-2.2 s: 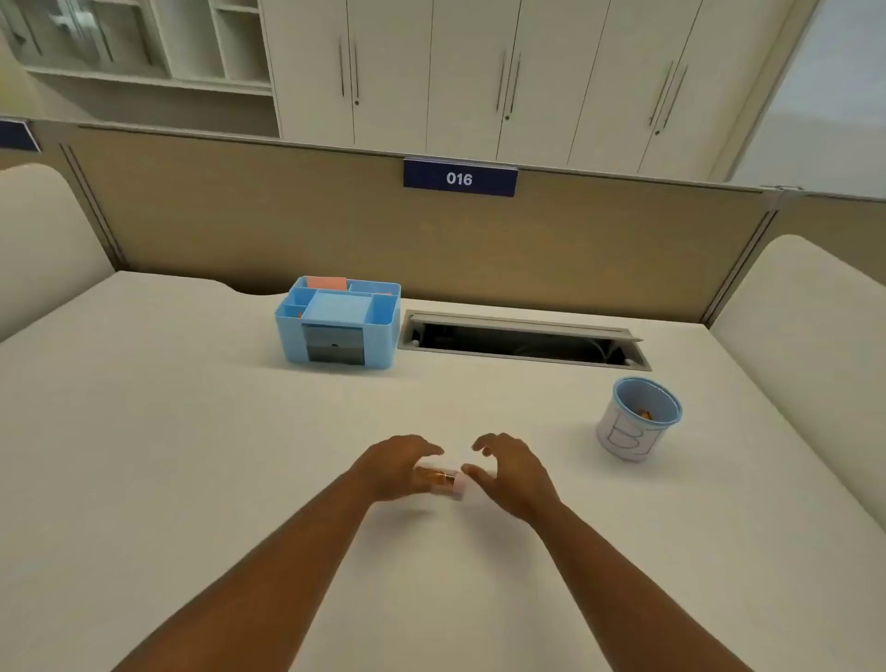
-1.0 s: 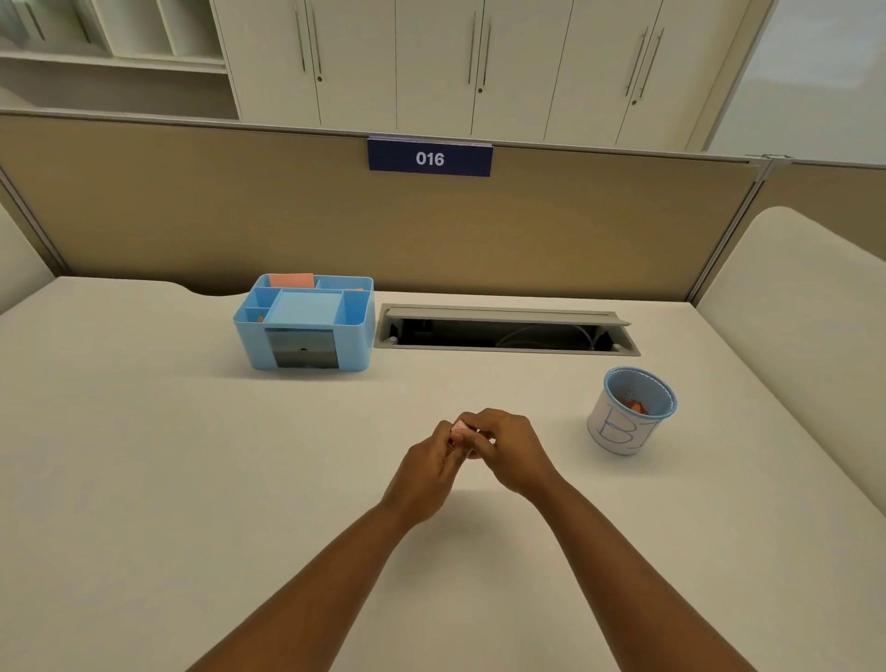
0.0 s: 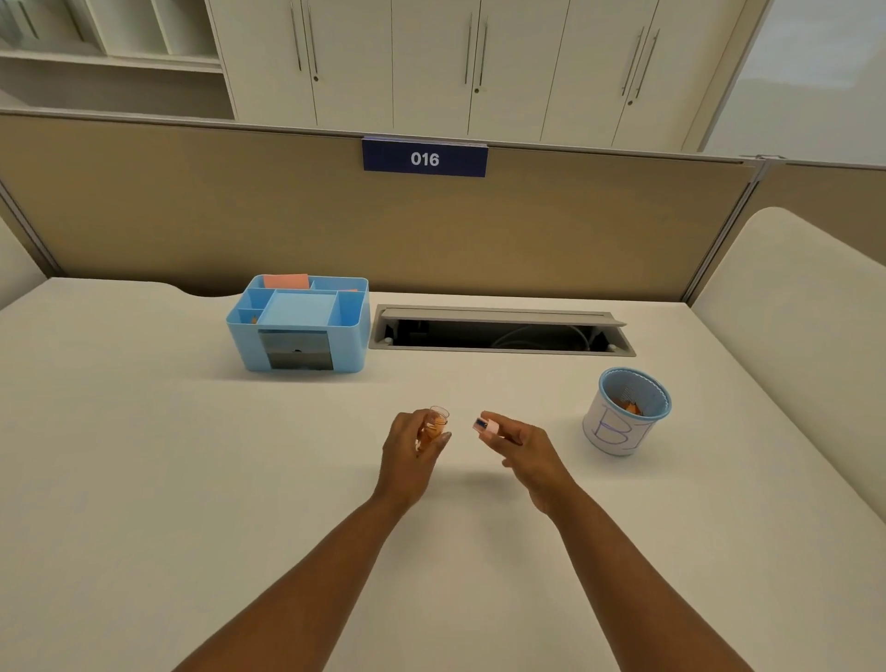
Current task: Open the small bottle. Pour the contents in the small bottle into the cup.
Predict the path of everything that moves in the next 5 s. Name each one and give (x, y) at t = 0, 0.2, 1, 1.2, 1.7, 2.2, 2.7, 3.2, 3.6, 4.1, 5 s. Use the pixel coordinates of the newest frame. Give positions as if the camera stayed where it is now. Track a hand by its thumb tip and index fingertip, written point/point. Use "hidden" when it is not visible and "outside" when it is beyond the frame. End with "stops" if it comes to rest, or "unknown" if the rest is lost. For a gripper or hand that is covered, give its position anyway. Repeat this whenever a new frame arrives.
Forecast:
small clear bottle: (433, 425) (432, 428) (484, 407) (533, 389) (653, 387) (656, 388) (653, 373) (647, 381) (648, 386) (648, 389) (635, 366)
pink bottle cap: (486, 427) (496, 447) (502, 479) (502, 479) hidden hidden hidden hidden hidden hidden hidden
left hand: (446, 431)/(437, 412) (445, 436)/(430, 419) (501, 412)/(485, 390) (546, 394)/(531, 372) (610, 414)/(602, 371) (584, 440)/(609, 385) (583, 444)/(609, 385) (583, 448)/(608, 386) (584, 448)/(610, 385) (584, 445)/(611, 382) (651, 373)/(636, 351)
right hand: (480, 434)/(480, 417) (488, 455)/(486, 442) (506, 430)/(507, 409) (557, 406)/(547, 401) (666, 392)/(665, 390) (660, 378)/(669, 373) (652, 368)/(684, 348) (649, 372)/(666, 361) (651, 371)/(686, 346) (653, 376)/(657, 361) (654, 372)/(680, 319)

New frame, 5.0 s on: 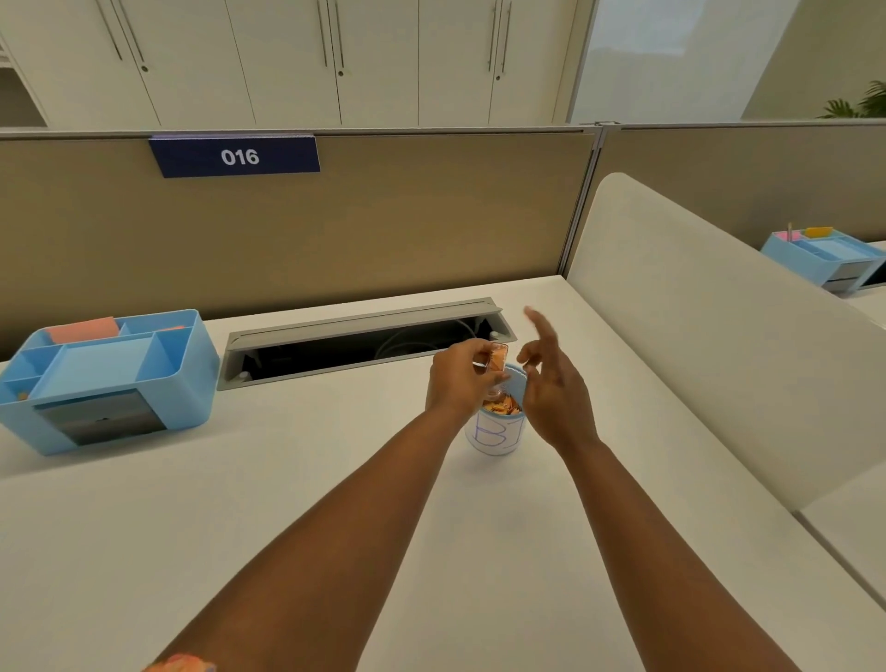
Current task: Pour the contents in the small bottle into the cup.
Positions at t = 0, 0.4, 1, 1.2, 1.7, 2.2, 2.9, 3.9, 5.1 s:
small clear bottle: (496, 363) (493, 364) (480, 363) (474, 356) (483, 357) (480, 361) (482, 363) (478, 370) (502, 368)
left hand: (511, 369)/(496, 346) (506, 370)/(493, 347) (480, 360)/(465, 337) (472, 357)/(460, 342) (478, 352)/(472, 340) (463, 353)/(471, 342) (468, 356)/(473, 343) (467, 352)/(468, 335) (478, 355)/(474, 339)
right hand: (514, 366)/(525, 308) (513, 376)/(517, 323) (529, 377)/(525, 356) (523, 386)/(509, 375) (495, 360)/(496, 367) (493, 359)/(500, 365) (490, 356)/(506, 367) (510, 387)/(520, 393) (492, 364)/(519, 325)

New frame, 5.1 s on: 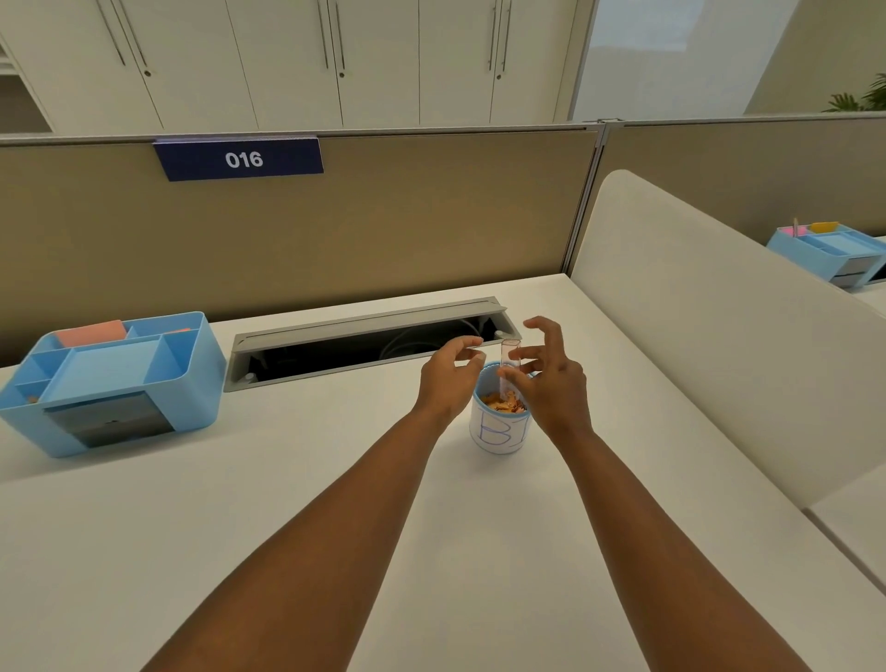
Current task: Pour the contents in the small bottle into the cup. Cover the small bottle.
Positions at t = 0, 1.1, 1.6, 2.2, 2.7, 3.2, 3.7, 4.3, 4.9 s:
small clear bottle: (508, 367) (502, 363) (507, 346) (512, 352) (505, 348) (419, 383) (292, 438) (258, 474) (261, 472)
pink bottle cap: hidden hidden hidden hidden hidden (378, 522) (368, 525) (297, 497) (250, 472)
left hand: (483, 354)/(479, 338) (492, 337)/(484, 333) (478, 331)/(472, 325) (502, 341)/(507, 312) (476, 347)/(466, 311) (432, 392)/(419, 363) (302, 452)/(286, 432) (263, 494)/(246, 464) (258, 493)/(248, 459)
right hand: (497, 363)/(525, 323) (500, 368)/(514, 351) (512, 370)/(521, 350) (506, 369)/(517, 346) (513, 369)/(517, 335) (438, 381)/(448, 338) (350, 542)/(354, 498) (302, 502)/(296, 485) (264, 462)/(268, 443)

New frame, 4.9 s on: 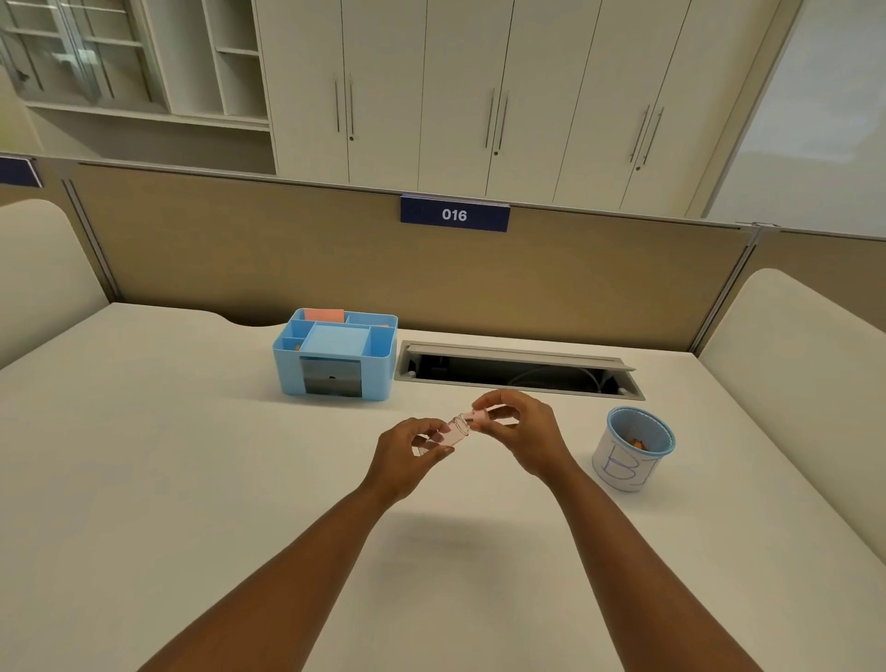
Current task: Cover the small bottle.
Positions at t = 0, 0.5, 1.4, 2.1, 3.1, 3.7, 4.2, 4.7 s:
small clear bottle: (451, 432) (451, 430) (448, 436) (453, 446) (458, 446) (458, 445) (465, 434) (437, 419)
pink bottle cap: (476, 418) (469, 416) (473, 422) (471, 430) (479, 429) (478, 427) (482, 416) (452, 400)
left hand: (449, 446)/(442, 422) (446, 443)/(442, 419) (449, 450)/(441, 419) (452, 455)/(453, 435) (466, 451)/(468, 442) (466, 447)/(469, 440) (472, 436)/(474, 430) (377, 416)/(362, 396)
right hand: (469, 421)/(473, 409) (468, 419)/(463, 399) (470, 424)/(468, 408) (473, 437)/(462, 415) (476, 433)/(468, 421) (478, 428)/(468, 415) (479, 419)/(470, 401) (448, 403)/(448, 393)

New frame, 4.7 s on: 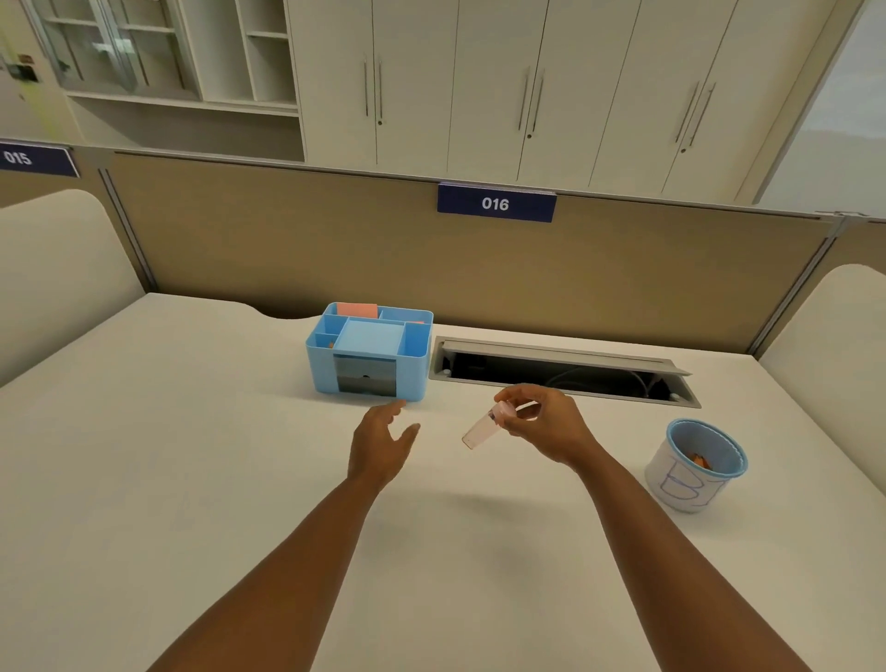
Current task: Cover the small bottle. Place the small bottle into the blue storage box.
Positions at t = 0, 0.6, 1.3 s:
small clear bottle: (483, 430) (371, 325) (328, 329)
pink bottle cap: (503, 412) (391, 315) (334, 322)
left hand: (417, 422)/(400, 399) (327, 388)/(314, 334) (325, 386)/(315, 343)
right hand: (496, 413)/(495, 401) (384, 314)/(390, 303) (324, 326)/(330, 314)

